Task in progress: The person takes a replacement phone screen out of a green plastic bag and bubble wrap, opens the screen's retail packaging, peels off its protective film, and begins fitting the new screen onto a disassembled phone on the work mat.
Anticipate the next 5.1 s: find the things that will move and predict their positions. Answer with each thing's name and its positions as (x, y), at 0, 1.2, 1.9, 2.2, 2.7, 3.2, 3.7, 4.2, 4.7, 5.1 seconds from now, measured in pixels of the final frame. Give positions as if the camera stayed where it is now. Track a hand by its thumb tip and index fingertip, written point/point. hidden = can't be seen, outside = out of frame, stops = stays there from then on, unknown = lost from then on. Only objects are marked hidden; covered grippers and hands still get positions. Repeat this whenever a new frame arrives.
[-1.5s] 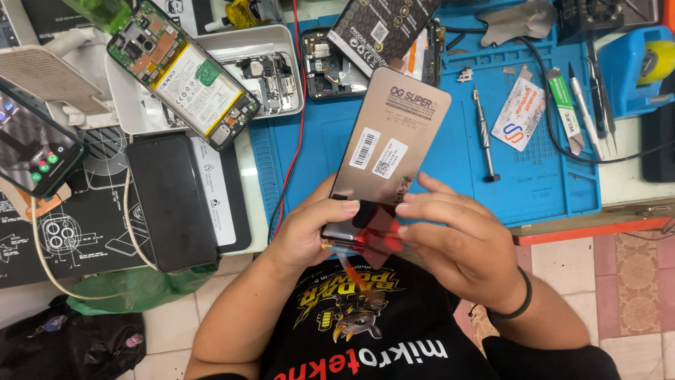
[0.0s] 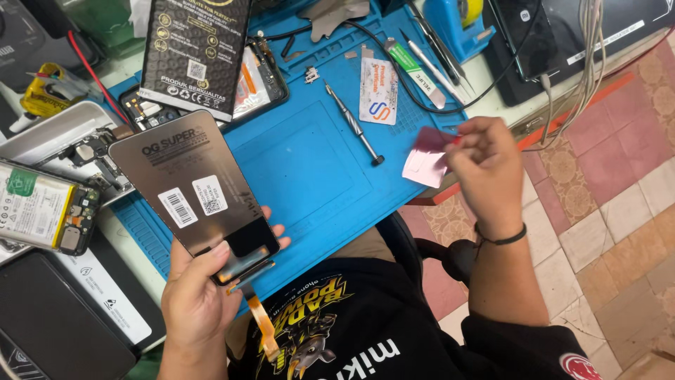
replacement phone screen with flex cable: (195, 195) (295, 147) (317, 162) (277, 159) (262, 157) (292, 157) (260, 194) (240, 202) (276, 191) (299, 206)
pink protective film: (430, 156) (434, 148) (434, 148) (434, 148) (434, 148) (434, 148) (434, 148) (458, 138) (425, 152) (425, 152)
left hand: (220, 248)/(229, 199) (282, 241)/(260, 205) (290, 243)/(273, 205) (267, 236)/(270, 186) (266, 222)/(285, 187) (268, 214)/(296, 177) (268, 235)/(274, 212) (259, 235)/(252, 209) (294, 219)/(297, 199) (312, 276)/(312, 214)
right hand: (453, 150)/(463, 132) (320, 247)/(310, 224) (317, 237)/(313, 217) (322, 236)/(319, 211) (340, 220)/(341, 189) (342, 206)/(329, 171) (370, 174)/(370, 156) (466, 133)/(484, 122) (349, 257)/(356, 157) (340, 273)/(372, 151)

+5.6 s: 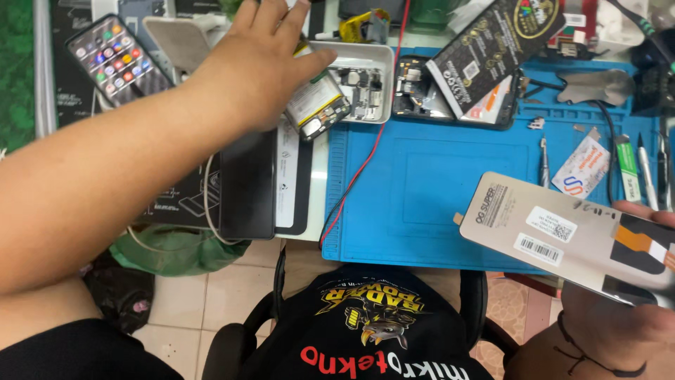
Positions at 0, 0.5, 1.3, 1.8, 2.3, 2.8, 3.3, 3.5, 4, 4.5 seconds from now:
replacement phone screen with flex cable: (570, 241) (603, 253) (628, 252) (591, 215) (542, 225) (555, 232) (495, 234) (479, 254) (513, 271) (448, 258)
disassembled phone with yellow-edged battery: (306, 90) (308, 92) (418, 213) (425, 227) stops
left hand: (280, 97)/(330, 54) (277, 123)/(323, 63) (431, 251)/(432, 194) (345, 244)/(336, 204) (326, 269)/(307, 232) (336, 269)/(308, 229) (371, 261)/(343, 224) (390, 284)/(359, 214) (442, 305)/(441, 185) (420, 305)/(406, 193)
right hand: (656, 321)/(652, 226) outside/(659, 256) outside (595, 173)/(574, 161) (554, 147)/(504, 168) (579, 173)/(529, 168) (458, 239)/(485, 170) (433, 280)/(451, 188) (417, 312)/(483, 188) (538, 195)/(556, 184)

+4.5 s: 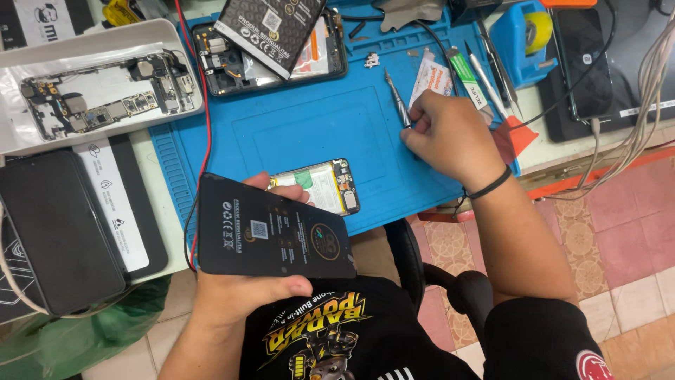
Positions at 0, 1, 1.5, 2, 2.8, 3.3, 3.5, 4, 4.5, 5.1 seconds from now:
replacement phone screen with flex cable: (274, 234) (339, 217) (386, 185) (393, 177) (346, 195) (346, 195) (346, 195) (346, 195) (346, 195) hidden
silver precision screwdriver: (399, 101) (391, 81) stops
left hand: (307, 289)/(263, 179) (372, 281)/(316, 173) (277, 221)/(282, 192) (285, 214)/(296, 177) (301, 251)/(229, 182) (302, 246)/(236, 187) (300, 248)/(241, 188) (301, 250)/(253, 196) (303, 251)/(258, 198) (307, 252)/(246, 198)
right hand: (405, 136)/(415, 120) (375, 270)/(354, 179) (414, 218)/(382, 142) (430, 211)/(400, 137) (325, 196)/(310, 194) (318, 205)/(308, 194) (325, 231)/(307, 214) (330, 232)/(328, 213) (334, 235)/(320, 224) (317, 231)/(308, 226)

